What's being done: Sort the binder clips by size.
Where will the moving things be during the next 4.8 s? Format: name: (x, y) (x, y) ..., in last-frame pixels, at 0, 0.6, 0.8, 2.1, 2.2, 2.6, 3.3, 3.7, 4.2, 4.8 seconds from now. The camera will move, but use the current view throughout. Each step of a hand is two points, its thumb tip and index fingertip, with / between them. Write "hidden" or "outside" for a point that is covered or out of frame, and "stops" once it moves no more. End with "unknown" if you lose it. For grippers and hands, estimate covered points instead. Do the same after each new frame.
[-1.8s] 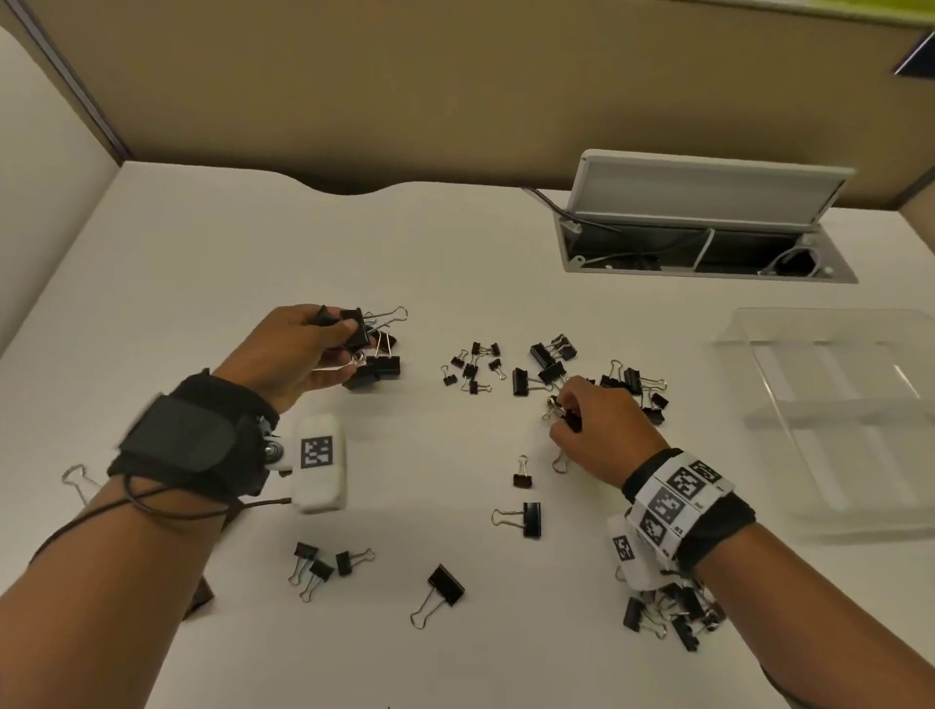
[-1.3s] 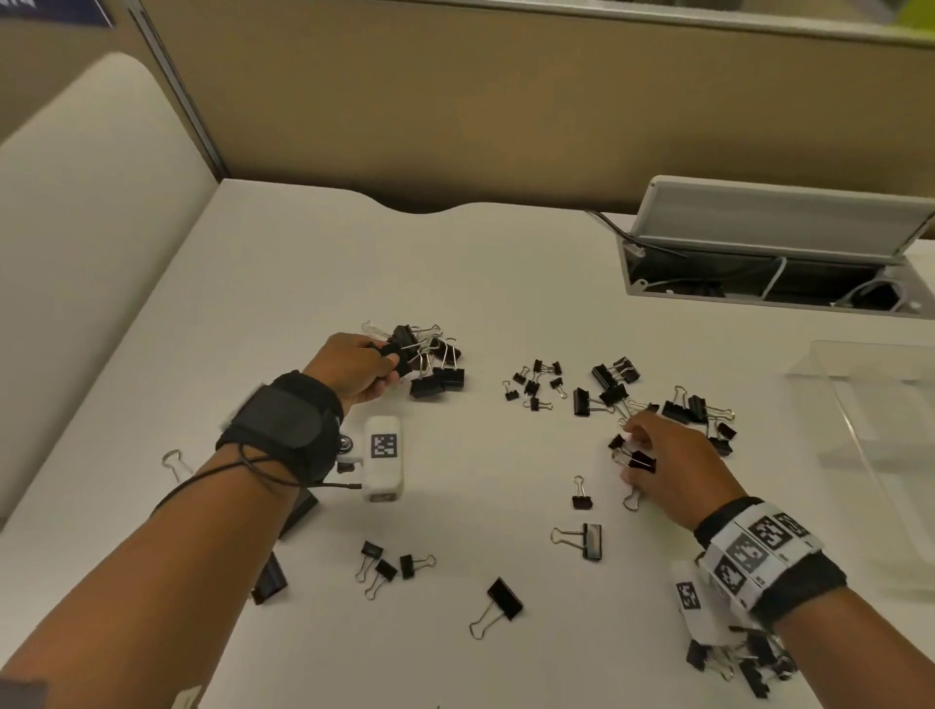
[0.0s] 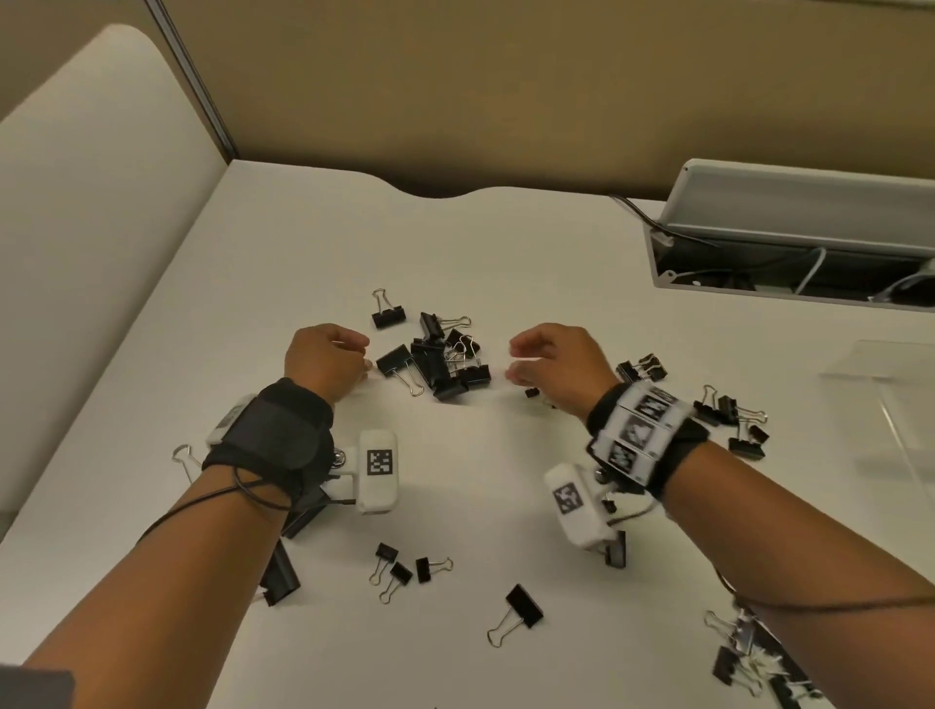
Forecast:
medium black binder clip: hidden (690, 474) (690, 470) (632, 411) (627, 406) (718, 493) (708, 494) (817, 453) (741, 426) (710, 468)
left hand: (365, 364)/(370, 346) (447, 410)/(448, 388) (416, 412)/(418, 388) (253, 396)/(253, 378) (286, 390)/(285, 376) (512, 474)/(490, 447) (623, 504)/(619, 458) (588, 506)/(580, 456) (580, 497)/(568, 455) (531, 479)/(524, 440)
right hand: (510, 377)/(510, 352) (688, 489)/(681, 459) (695, 484)/(689, 445) (556, 395)/(559, 382) (615, 426)/(621, 413) (723, 484)/(732, 450) (707, 517)/(692, 464) (790, 470)/(802, 443) (724, 451)/(729, 408) (708, 489)/(692, 446)

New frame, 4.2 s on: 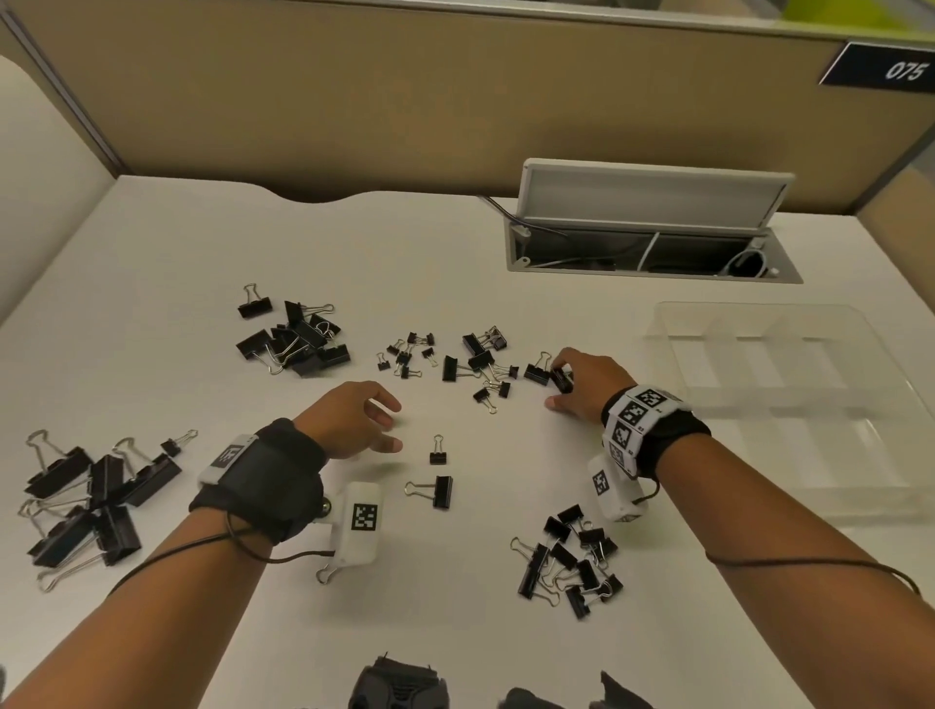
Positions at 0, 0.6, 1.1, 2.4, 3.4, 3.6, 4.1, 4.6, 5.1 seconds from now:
medium black binder clip: (561, 380) (533, 418) (473, 452) hidden hidden hidden hidden hidden hidden
pair of medium binder clips: hidden hidden hidden hidden (454, 386) (445, 398) (403, 384) (295, 432) (236, 560)
medium black binder clip: hidden hidden hidden hidden (533, 375) (523, 388) (537, 416) (449, 467) (381, 556)
left hand: (403, 446)/(399, 412) (354, 431)/(354, 400) (319, 506)/(329, 467) (442, 384)/(440, 329) (456, 397)/(457, 389) (450, 411)/(445, 395) (414, 384)/(402, 372) (285, 408)/(322, 397) (198, 553)/(287, 494)
right hand: (545, 402)/(556, 367) (529, 435)/(521, 401) (465, 476)/(460, 441) (492, 488)/(496, 463) (534, 394)/(527, 357) (539, 395)/(519, 379) (533, 423)/(539, 410) (456, 453)/(428, 449) (376, 576)/(365, 546)

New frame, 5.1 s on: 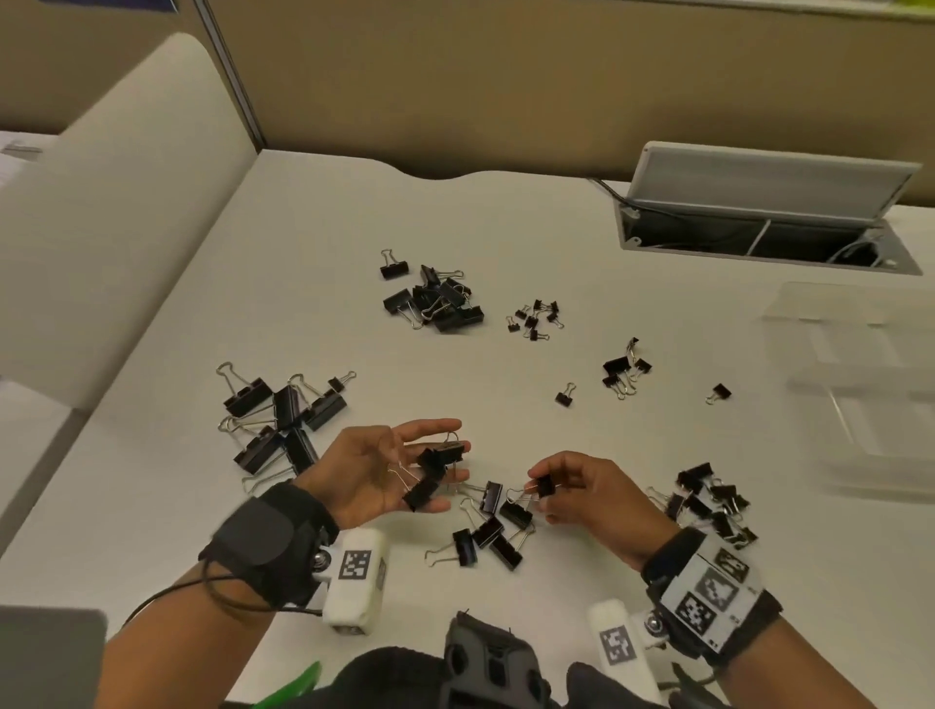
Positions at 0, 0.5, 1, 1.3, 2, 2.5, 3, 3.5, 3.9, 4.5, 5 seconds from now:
medium black binder clip: (491, 498) (491, 498) (491, 498) (509, 482) hidden hidden hidden hidden hidden hidden hidden
small black binder clip: (564, 398) (564, 398) (564, 398) (564, 398) (564, 398) (564, 398) (564, 398) (564, 398) (564, 398) (478, 426) hidden
few small binder clips: (625, 368) (625, 368) (625, 368) (625, 368) (625, 368) (625, 368) (625, 368) (625, 368) (619, 375) (486, 421) (433, 431)
pair of medium binder clips: (431, 472) (451, 502) (439, 522) hidden hidden hidden hidden hidden hidden hidden hidden
medium black binder clip: (545, 485) (546, 519) (540, 539) hidden hidden hidden hidden hidden hidden hidden hidden
bunch of medium binder clips: (489, 529) (489, 529) (492, 523) (496, 522) (531, 542) (510, 556) stops
left hand: (411, 460)/(462, 424) (450, 513)/(485, 464) (457, 538)/(496, 493) (467, 586)/(503, 492) (523, 598)/(546, 504) (574, 393)/(567, 375) (643, 372)/(624, 354) (614, 356)/(610, 336) (491, 446)/(487, 407) (496, 535)/(487, 499) (495, 519)/(491, 482)
right hand: (540, 501)/(529, 476) (539, 532)/(526, 508) (494, 584)/(516, 494) (496, 594)/(521, 460) (537, 580)/(539, 505) (653, 393)/(648, 367) (723, 375)/(717, 361) (671, 372)/(664, 359) (604, 410)/(599, 355) (476, 445)/(468, 410) (499, 410)/(487, 383)

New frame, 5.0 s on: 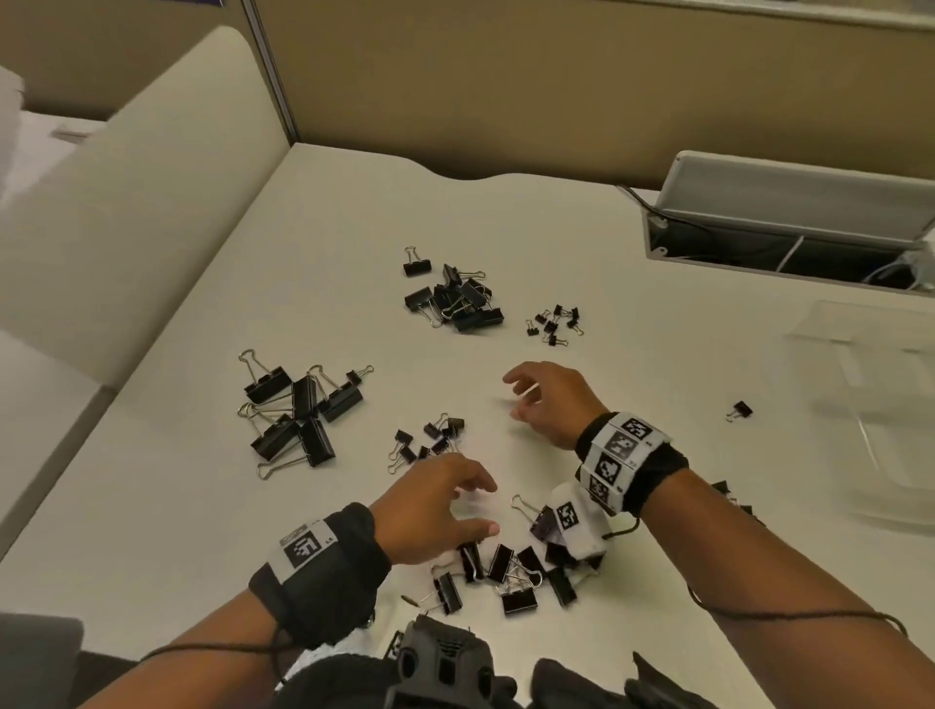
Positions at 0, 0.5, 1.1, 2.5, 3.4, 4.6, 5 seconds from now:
bunch of tiny binder clips: (555, 325) (555, 325) (555, 325) (567, 322) (610, 369) stops
small black binder clip: (742, 409) (742, 409) (628, 393) hidden hidden hidden hidden
left hand: (504, 521)/(502, 484) (586, 352)/(572, 329) (518, 346)/(511, 314) (561, 337)/(538, 287) (596, 378)/(595, 359) (278, 366)/(271, 354) (239, 364)/(231, 355)
right hand: (514, 412)/(503, 385) (689, 447)/(693, 421) (628, 397)/(619, 390) (564, 345)/(568, 300) (601, 386)/(600, 359) (475, 413)/(470, 385) (380, 385)/(342, 362)

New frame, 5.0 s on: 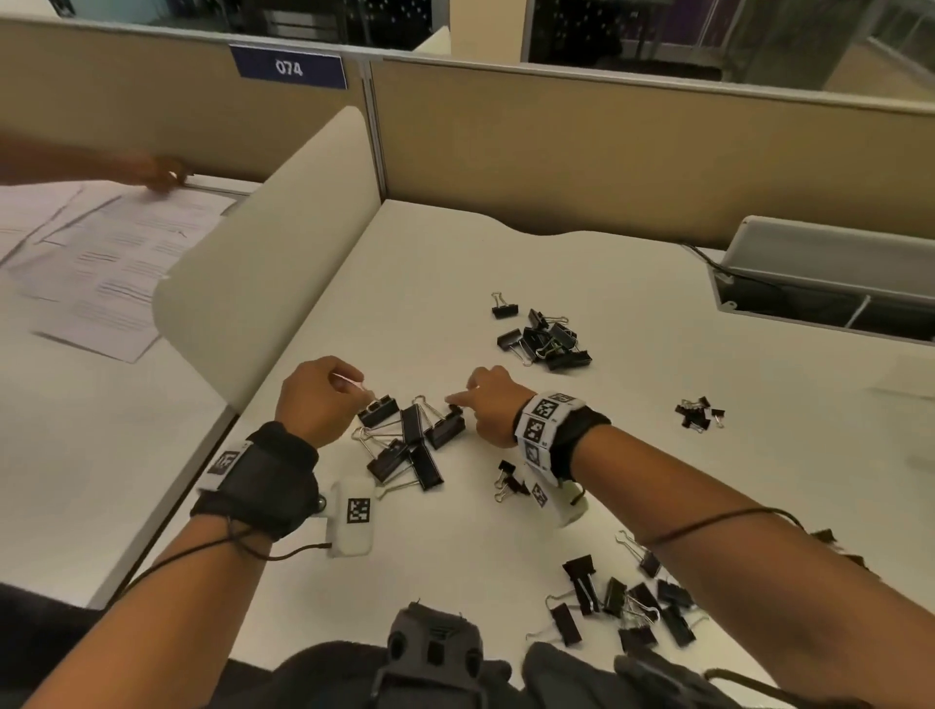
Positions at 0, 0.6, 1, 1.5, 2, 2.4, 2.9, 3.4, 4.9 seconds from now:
bunch of medium binder clips: (621, 601) (621, 601) (621, 601) (621, 601) (621, 601) (599, 577) (594, 568) (600, 552) (572, 534)
left hand: (370, 389)/(363, 380) (430, 416)/(425, 405) (483, 459)/(477, 438) (570, 547)/(557, 499) (584, 688)/(588, 536) (618, 655)/(612, 569) (623, 636)/(622, 525) (631, 603)/(658, 580) (621, 525)/(612, 527)
right hand: (487, 416)/(448, 394) (600, 445)/(565, 422) (622, 462)/(596, 435) (724, 569)/(727, 523) (691, 684)/(694, 538) (661, 672)/(657, 543) (619, 648)/(624, 565) (648, 597)/(628, 540) (646, 650)/(663, 591)

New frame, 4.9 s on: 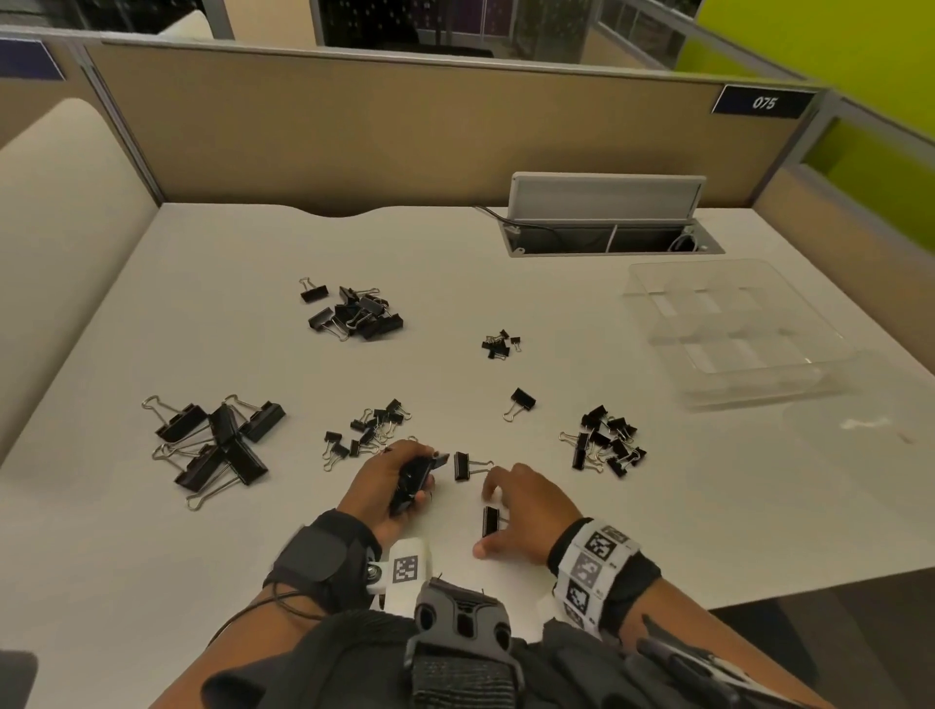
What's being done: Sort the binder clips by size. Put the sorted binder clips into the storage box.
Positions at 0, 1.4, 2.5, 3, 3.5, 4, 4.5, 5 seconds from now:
bunch of medium binder clips: (413, 479) (393, 475) (554, 346) (693, 326) (716, 335) (737, 335) (727, 342) (749, 327)
medium black binder clip: (523, 399) (521, 403) (724, 372) (706, 344) (699, 360) (737, 357) hidden hidden
left hand: (433, 451)/(427, 455) (409, 459)/(412, 452) (554, 314)/(564, 333) (683, 291)/(696, 313) (710, 307)/(715, 325) (732, 313)/(726, 329) (727, 349)/(705, 343) (691, 321)/(671, 309)
right hand: (471, 546)/(483, 495) (500, 387)/(528, 372) (699, 360)/(702, 348) (697, 351)/(686, 351) (700, 361)/(682, 355) (779, 330)/(774, 313) (811, 343)/(805, 331) (743, 350)/(738, 343)

